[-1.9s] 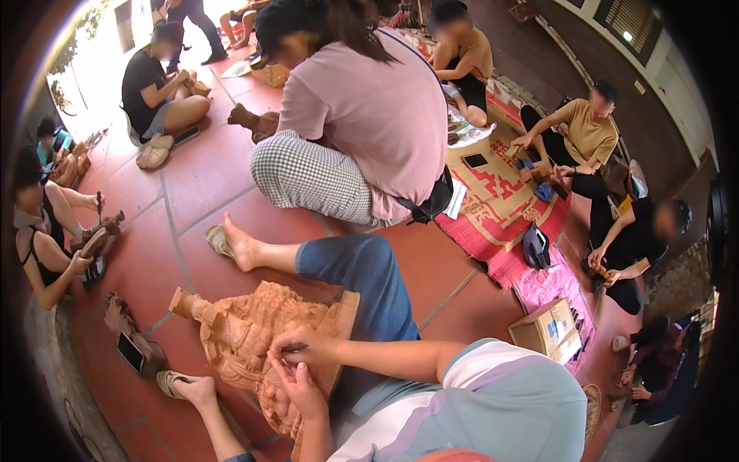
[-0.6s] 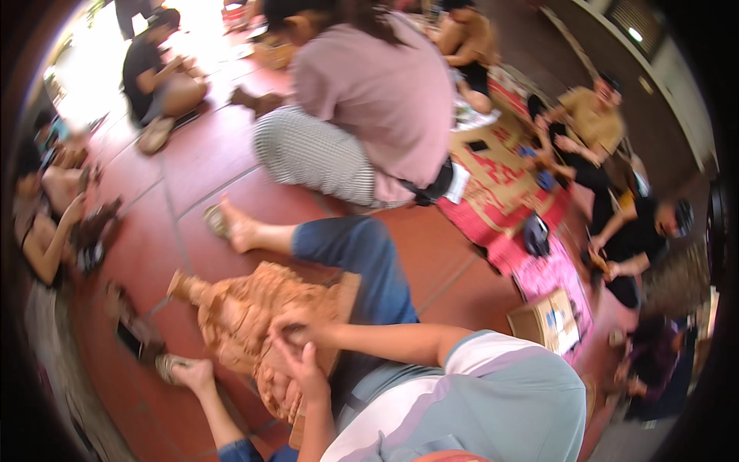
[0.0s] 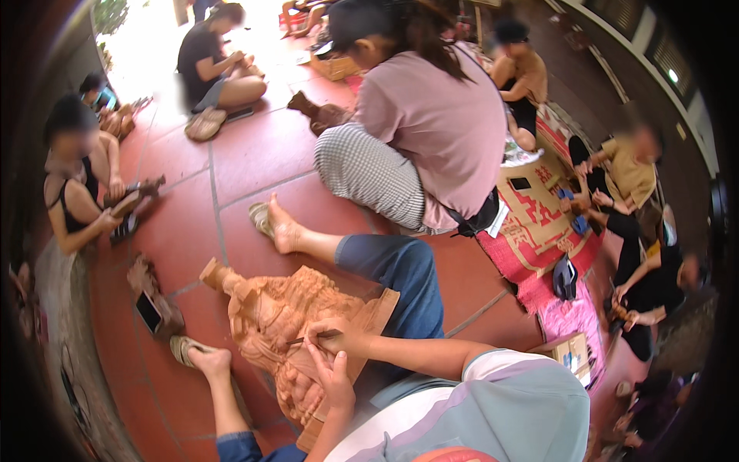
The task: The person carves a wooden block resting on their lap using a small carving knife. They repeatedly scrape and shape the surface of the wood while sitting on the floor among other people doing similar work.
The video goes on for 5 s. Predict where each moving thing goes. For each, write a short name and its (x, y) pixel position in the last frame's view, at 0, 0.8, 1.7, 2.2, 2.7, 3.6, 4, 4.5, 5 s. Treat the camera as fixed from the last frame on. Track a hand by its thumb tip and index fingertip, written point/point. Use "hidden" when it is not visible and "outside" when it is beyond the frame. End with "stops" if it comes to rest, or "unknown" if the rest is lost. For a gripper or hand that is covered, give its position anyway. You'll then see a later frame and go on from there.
small metal carving knife: (320, 336) (320, 346) (327, 331) (324, 318) (315, 326) (321, 313) (310, 322) stops
left hand: (342, 356)/(312, 336) (341, 368)/(311, 343) (359, 357)/(315, 338) (353, 347)/(317, 324) (351, 347)/(308, 330) (349, 350)/(308, 332) (344, 350)/(303, 335) (335, 357)/(302, 339) (333, 357)/(294, 341)
right hand: (318, 343)/(315, 343) (315, 349)/(311, 350) (325, 334)/(327, 335) (326, 321)/(327, 322) (318, 326)/(320, 327) (313, 318)/(308, 317) (297, 335)/(295, 334) (299, 338)/(295, 338) (285, 339)/(282, 338)

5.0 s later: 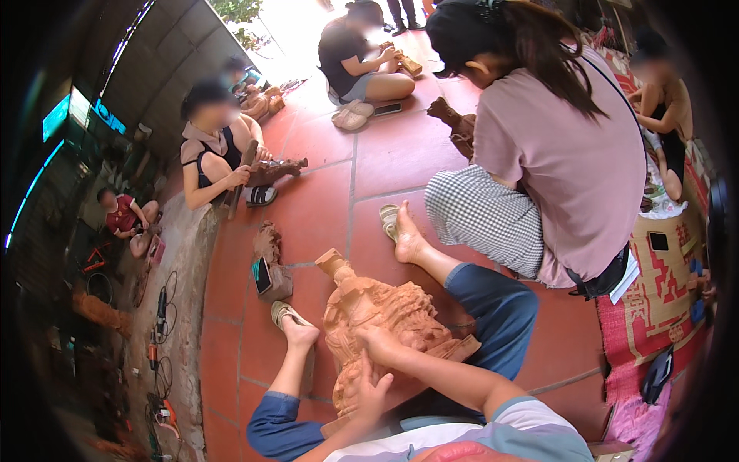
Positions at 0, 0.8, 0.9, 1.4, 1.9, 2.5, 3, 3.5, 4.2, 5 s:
small metal carving knife: (388, 340) (388, 341) (388, 341) (386, 342) (395, 347) (404, 337) (385, 345) (380, 348) (386, 343) (391, 347)
left hand: (391, 378)/(367, 350) (394, 372)/(372, 349) (393, 369)/(375, 344) (402, 374)/(378, 347) (398, 379)/(384, 350) (413, 374)/(392, 343) (413, 380)/(382, 350) (401, 385)/(373, 354) (408, 381)/(386, 350) (405, 381)/(381, 352)
right hand: (364, 343)/(362, 341) (370, 353)/(365, 347) (379, 347)/(374, 344) (376, 349)/(373, 349) (383, 351)/(380, 349) (387, 342)/(384, 336) (380, 347)/(373, 350) (373, 349)/(370, 349) (377, 346)/(374, 346) (381, 350)/(377, 351)

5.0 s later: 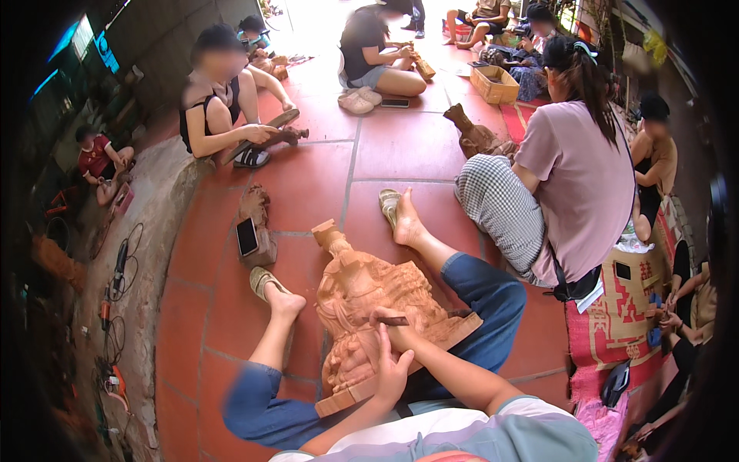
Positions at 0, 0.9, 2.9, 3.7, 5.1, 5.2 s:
small metal carving knife: (390, 321) (394, 317) (386, 299) (389, 297) (378, 307) (383, 301)
left hand: (415, 351)/(388, 323) (407, 356)/(387, 325) (404, 339)/(379, 311) (404, 346)/(378, 315) stops
right hand: (380, 323)/(376, 323) (379, 322)/(383, 322) (371, 301)/(372, 309) (374, 310)/(373, 313) (368, 312)/(366, 311) (368, 309)/(366, 308)

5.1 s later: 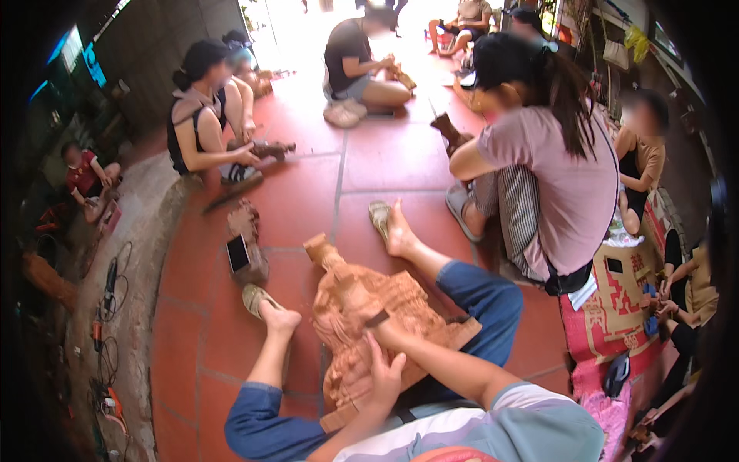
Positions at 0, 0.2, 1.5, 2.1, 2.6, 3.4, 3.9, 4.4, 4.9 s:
small metal carving knife: (375, 320) (380, 314) (382, 325) (382, 320) (383, 324) (381, 311) (385, 304) (388, 308) (393, 305)
left hand: (403, 358)/(371, 331) (400, 355)/(371, 328) (284, 297)/(264, 283) (285, 300)/(268, 287) (284, 302)/(269, 289) (289, 305)/(278, 291) (289, 307)/(279, 294) (290, 306)/(283, 295) (284, 302)/(283, 295)

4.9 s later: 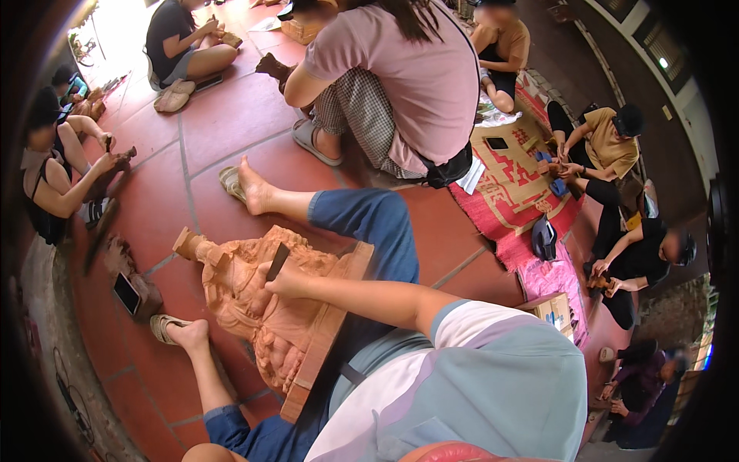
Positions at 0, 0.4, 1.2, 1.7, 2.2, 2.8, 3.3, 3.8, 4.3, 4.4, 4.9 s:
small metal carving knife: (276, 264) (279, 269) (286, 254) (293, 241) (291, 237) (290, 262) (303, 278) (305, 285) (298, 285) stops
left hand: (182, 316)/(177, 310) (167, 390)/(163, 380) (186, 352)/(196, 365) (186, 355)/(197, 367) stops
right hand: (266, 290)/(262, 288) (269, 290)/(264, 289) (272, 282)/(270, 283) (276, 270)/(277, 264) (271, 273)/(273, 267) (278, 271)/(283, 268) (282, 283)/(287, 281) (291, 285)/(296, 278) (287, 289)/(294, 285) stops

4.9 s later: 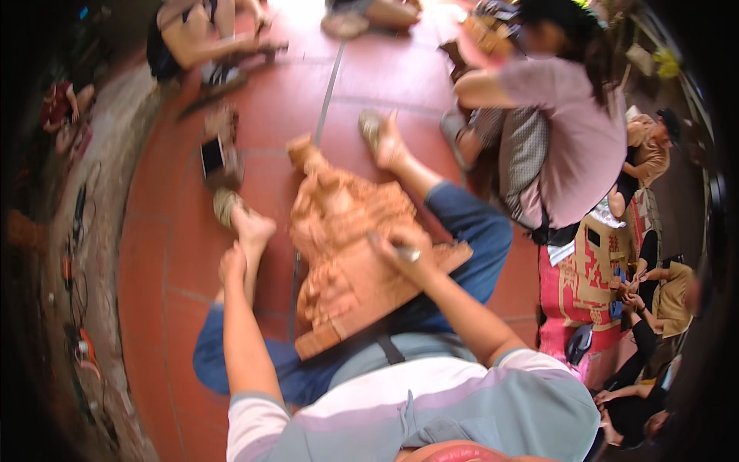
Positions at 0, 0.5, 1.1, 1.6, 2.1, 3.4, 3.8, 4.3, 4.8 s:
small metal carving knife: (396, 246) (395, 247) (391, 250) (390, 247) (383, 262) (389, 254) (392, 255) (401, 239) (395, 251)
right hand: (384, 243)/(388, 243) (387, 243)/(391, 244) (383, 247)/(385, 248) (374, 242)/(381, 243) (373, 254)/(383, 254) (378, 249)/(385, 248) (380, 249)/(385, 247) (383, 240)/(385, 236) (390, 244)/(390, 242)

